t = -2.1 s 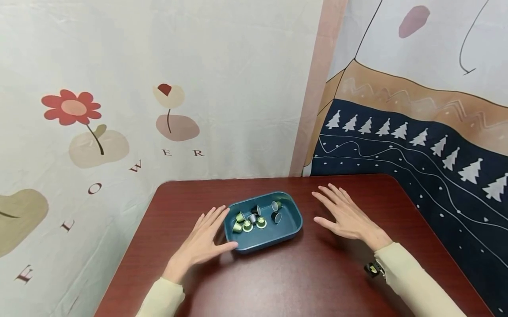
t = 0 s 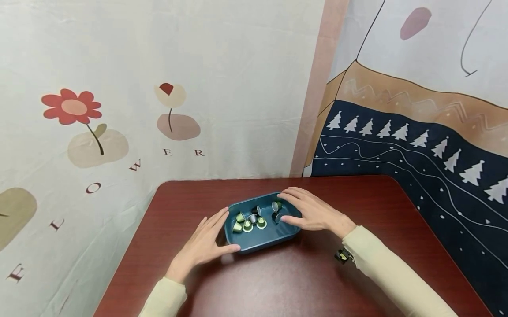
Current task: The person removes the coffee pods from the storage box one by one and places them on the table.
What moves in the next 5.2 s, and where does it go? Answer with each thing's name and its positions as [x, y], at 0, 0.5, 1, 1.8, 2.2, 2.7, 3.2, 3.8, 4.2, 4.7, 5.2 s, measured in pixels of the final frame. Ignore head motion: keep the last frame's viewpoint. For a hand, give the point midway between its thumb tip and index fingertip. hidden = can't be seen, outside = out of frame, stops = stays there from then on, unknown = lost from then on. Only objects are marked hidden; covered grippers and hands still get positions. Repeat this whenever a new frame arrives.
dark coffee pod with silver lid: [276, 217] [276, 217] [276, 217] [277, 218] [277, 219] [277, 222] [274, 217] [276, 212] [280, 210] [285, 207] [296, 203]
right hand: [274, 209] [269, 211] [265, 216] [267, 221] [266, 222] [266, 222] [265, 216] [266, 211] [270, 209] [274, 205] [286, 205]

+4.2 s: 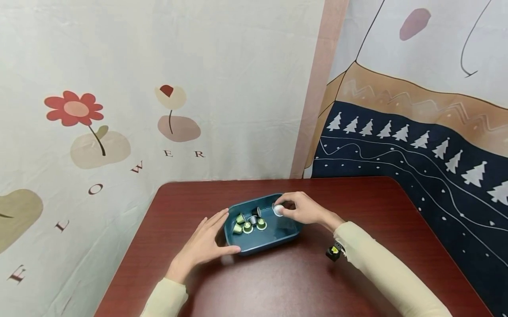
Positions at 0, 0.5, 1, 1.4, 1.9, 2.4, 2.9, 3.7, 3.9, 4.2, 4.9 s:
dark coffee pod with silver lid: [279, 210] [285, 207] [295, 204] [305, 202] [316, 206] [318, 209] [316, 212] stops
right hand: [270, 210] [274, 206] [285, 205] [295, 205] [306, 208] [308, 212] stops

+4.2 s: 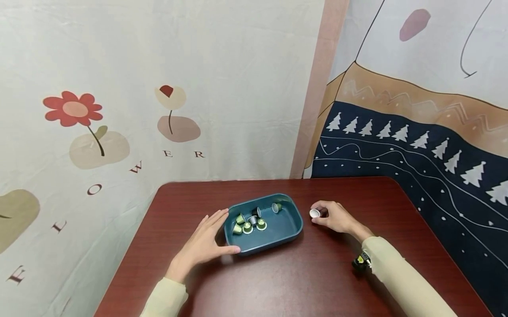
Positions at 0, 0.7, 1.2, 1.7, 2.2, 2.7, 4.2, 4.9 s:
right hand: [305, 217] [305, 213] [308, 206] [308, 202] [301, 199] [290, 197] [267, 210] [267, 211]

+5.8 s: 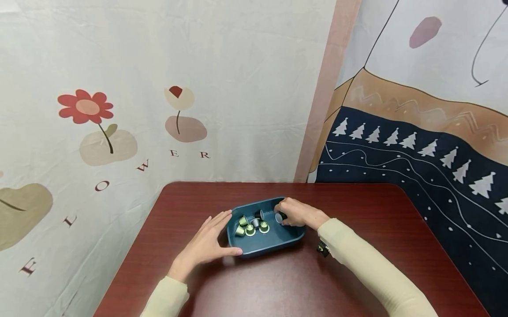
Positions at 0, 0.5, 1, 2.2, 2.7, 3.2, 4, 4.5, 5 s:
green coffee pod with silver lid: [280, 217] [279, 219] [276, 220] [279, 215] [284, 213] [292, 211] [306, 210] [318, 209] [328, 210]
right hand: [271, 220] [270, 221] [266, 221] [271, 218] [276, 215] [284, 214] [298, 212] [309, 212] [319, 212]

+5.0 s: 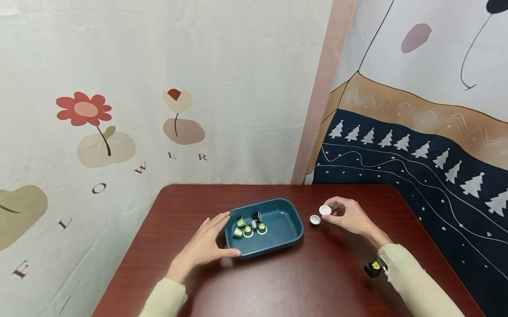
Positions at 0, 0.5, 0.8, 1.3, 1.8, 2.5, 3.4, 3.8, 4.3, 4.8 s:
right hand: [316, 213] [321, 216] [321, 219] [321, 221] [321, 221] [321, 222] [322, 215] [319, 206] [302, 205] [282, 207]

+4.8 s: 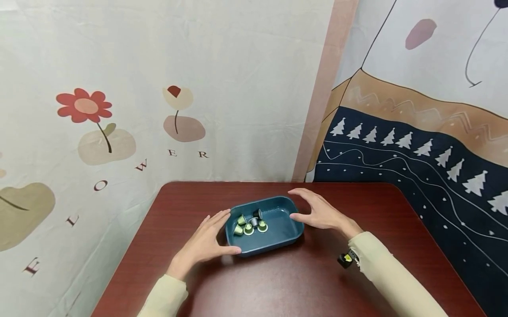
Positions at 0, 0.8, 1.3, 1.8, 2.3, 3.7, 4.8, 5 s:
light green coffee pod: [262, 226] [262, 226] [262, 226] [263, 226] [263, 228] [264, 222] [279, 215] [281, 215]
right hand: [283, 205] [258, 217] [255, 224] [253, 228] [255, 230] [258, 224] [269, 218] [271, 218]

